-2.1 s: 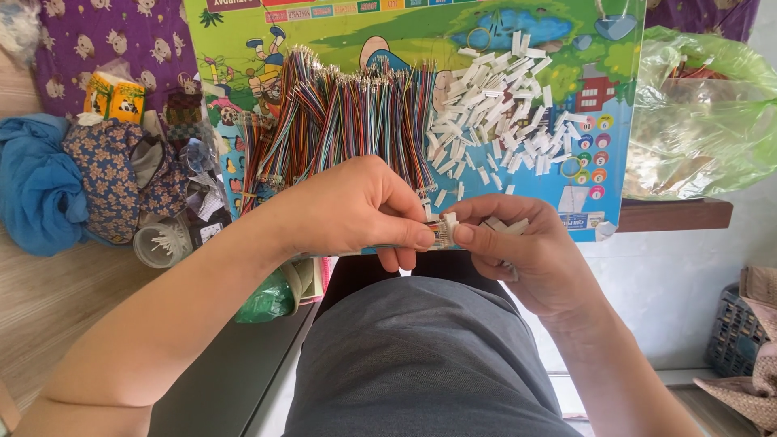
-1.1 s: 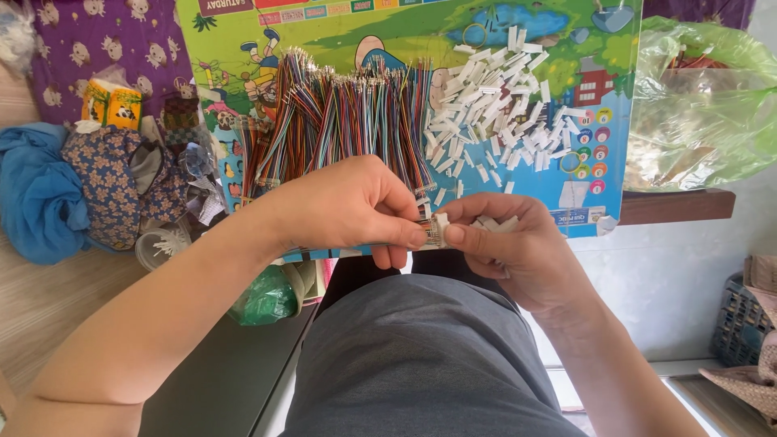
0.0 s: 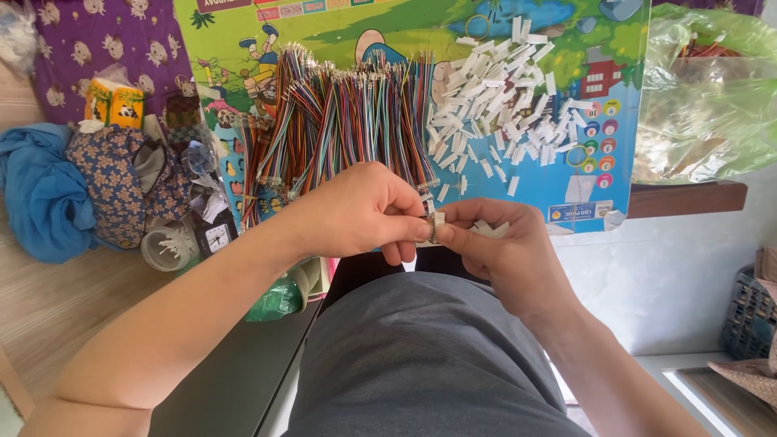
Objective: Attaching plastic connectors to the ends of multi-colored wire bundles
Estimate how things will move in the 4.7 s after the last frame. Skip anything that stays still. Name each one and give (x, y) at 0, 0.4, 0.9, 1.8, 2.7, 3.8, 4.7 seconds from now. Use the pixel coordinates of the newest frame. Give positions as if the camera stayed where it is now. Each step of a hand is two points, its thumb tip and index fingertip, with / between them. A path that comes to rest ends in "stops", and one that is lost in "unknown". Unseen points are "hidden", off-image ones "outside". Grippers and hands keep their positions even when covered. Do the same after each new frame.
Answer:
multi-colored wire bundle: (426, 226) (426, 230) (410, 235) (397, 230) (408, 230) (398, 224) (351, 228)
left hand: (422, 230)/(426, 247) (412, 231)/(411, 247) (421, 227)/(426, 250) (416, 199)/(419, 214) (420, 213)/(412, 236) (415, 222)/(400, 242) (412, 235)/(414, 229)
right hand: (439, 234)/(440, 223) (440, 238)/(438, 228) (437, 224)/(436, 212) (443, 227)/(438, 214) (438, 228)/(438, 213) (425, 227)/(426, 217) (435, 187)/(443, 187)

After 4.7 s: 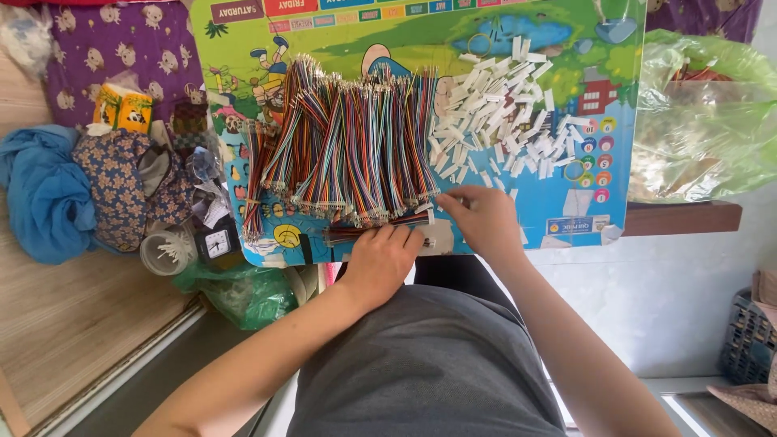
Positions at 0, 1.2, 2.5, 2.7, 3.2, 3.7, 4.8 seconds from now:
multi-colored wire bundle: (354, 234) (407, 263) stops
multi-colored wire bundle: (426, 152) (422, 219) (408, 224) (395, 228) (393, 220) (390, 221) (382, 265)
handful of white connectors: hidden (479, 253) (505, 246) (499, 245) (504, 230) (507, 222) (495, 251)
left hand: (414, 244)/(416, 238) (438, 181)/(447, 193) (462, 219)/(463, 230) (448, 219)/(452, 227) (440, 211)/(448, 221) (439, 209)/(445, 226) (446, 215)/(452, 233)
right hand: (438, 198)/(445, 198) (435, 268)/(443, 277) (469, 184)/(451, 200) (475, 185)/(439, 191) (460, 197)/(451, 207) (459, 201)/(455, 212) (460, 199)/(448, 207)

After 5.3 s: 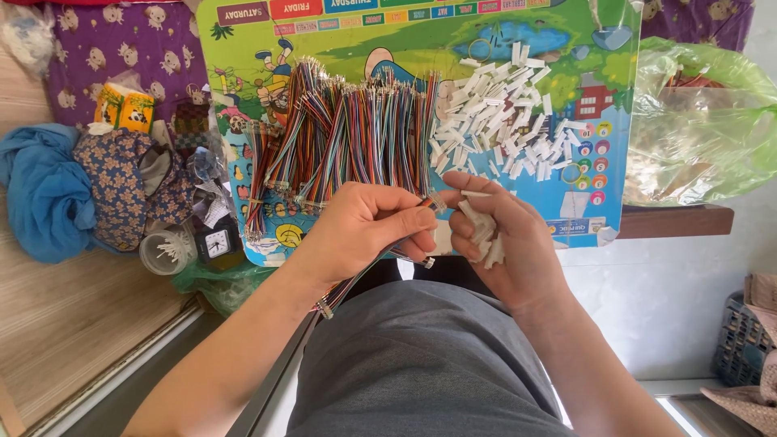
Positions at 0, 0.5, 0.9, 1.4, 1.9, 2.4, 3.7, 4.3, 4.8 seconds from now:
multi-colored wire bundle: (370, 263) (375, 264) (365, 266) (361, 257) (355, 259) (358, 255) (359, 255) (358, 250) (365, 221)
white plastic connector: hidden (452, 224) (453, 233) (456, 232) (452, 238) (453, 238) (454, 239) (449, 230) (383, 205)
handful of white connectors: (484, 233) (487, 260) (507, 263) (510, 265) (505, 263) (502, 251) (502, 253) (497, 237) (427, 213)
left hand: (434, 216)/(437, 233) (448, 240)/(451, 250) (443, 254)/(437, 261) (440, 255)/(434, 261) (437, 254)/(436, 260) (436, 252)/(433, 261) (437, 255)/(436, 264) (434, 240)/(432, 255) (376, 221)/(380, 247)
right hand: (474, 204)/(447, 179) (454, 222)/(438, 205) (464, 243)/(449, 223) (462, 243)/(448, 220) (458, 249)/(446, 227) (460, 245)/(449, 231) (459, 250)/(452, 233) (453, 239)/(450, 226) (390, 214)/(389, 204)

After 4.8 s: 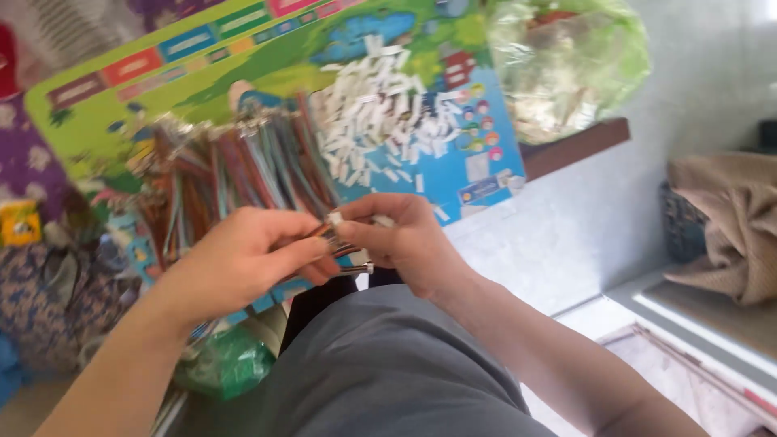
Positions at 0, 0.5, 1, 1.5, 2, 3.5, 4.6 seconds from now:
multi-colored wire bundle: (318, 243) (248, 260) (351, 242) (362, 231) (346, 239) (369, 221) (372, 226)
white plastic connector: (335, 222) (269, 247) (380, 220) (381, 221) (382, 231) (391, 209) (388, 219)
handful of white connectors: (381, 222) (321, 236) (424, 218) (426, 222) (427, 233) (432, 233) (426, 224)
left hand: (326, 241)/(337, 266) (267, 266)/(277, 283) (362, 220)/(369, 237) (366, 230)/(372, 253) (368, 239)/(368, 268) (365, 234)/(355, 236) (363, 231)/(351, 245)
right hand: (343, 230)/(342, 220) (276, 250)/(266, 242) (382, 233)/(375, 218) (382, 232)/(381, 221) (386, 241)/(383, 232) (391, 218)/(384, 213) (387, 232)/(386, 224)

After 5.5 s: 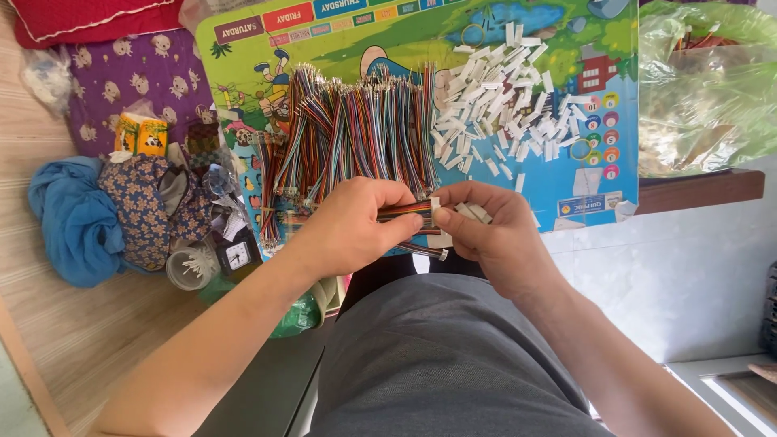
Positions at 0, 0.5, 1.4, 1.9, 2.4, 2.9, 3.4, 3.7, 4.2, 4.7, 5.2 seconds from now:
multi-colored wire bundle: (401, 211) (401, 230) (389, 226) (419, 238) (419, 238) hidden hidden hidden hidden hidden hidden
white plastic connector: (436, 208) (431, 222) (428, 215) hidden hidden hidden hidden hidden hidden hidden hidden
multi-colored wire bundle: hidden hidden (424, 142) (428, 118) (401, 178) (423, 246) (412, 256) (413, 253) (392, 251) (380, 250) (388, 263)
handful of white connectors: (474, 214) (469, 224) hidden hidden (483, 242) (488, 236) (496, 227) (494, 231) (491, 236) (492, 224) (487, 231)
left hand: (418, 219)/(414, 231) (415, 247)/(418, 256) (409, 246)/(412, 232) (448, 197)/(458, 191) (386, 118)/(405, 126) (459, 218)/(460, 230) (452, 224)/(457, 232) (450, 224)/(455, 232) (445, 198)/(450, 210) (432, 193)/(441, 205) (443, 233)/(448, 241)
right hand: (436, 217)/(435, 208) (435, 232)/(433, 225) (446, 183)/(446, 191) (446, 214)/(446, 224) (440, 244)/(444, 254) (472, 169)/(479, 227) (466, 165)/(461, 218) (463, 180)/(449, 201) (462, 144)/(454, 213) (479, 210)/(434, 161) (454, 220)/(442, 189)

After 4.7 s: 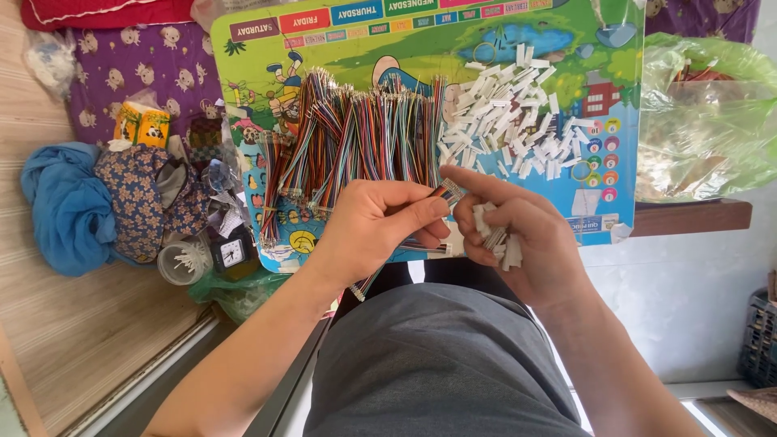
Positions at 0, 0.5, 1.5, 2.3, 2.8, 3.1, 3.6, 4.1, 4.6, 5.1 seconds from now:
multi-colored wire bundle: (388, 257) (394, 271) (366, 265) (438, 242) (435, 238) (432, 238) (429, 236) (433, 232) (427, 228) (402, 231)
white plastic connector: hidden (465, 230) (461, 229) (454, 238) (446, 236) (443, 237) (445, 230) (448, 229) (442, 226) (436, 231)
handful of white connectors: (498, 239) (492, 245) (517, 259) (502, 238) (492, 239) (488, 241) (488, 236) (489, 236) (481, 233) (480, 237)
left hand: (443, 205)/(450, 217) (451, 245)/(455, 253) (443, 251)/(436, 257) (433, 253)/(432, 266) (434, 246)/(432, 262) (426, 242)/(434, 265) (427, 229)/(422, 248) (431, 218)/(417, 235) (424, 220)/(420, 243) (424, 240)/(418, 265)
right hand: (487, 224)/(444, 174) (461, 232)/(449, 201) (471, 237)/(457, 222) (459, 245)/(452, 233) (448, 245)/(447, 235) (443, 245)/(442, 235) (447, 240)/(444, 228) (445, 233)/(441, 224) (437, 230)/(435, 223) (435, 242)/(435, 232)

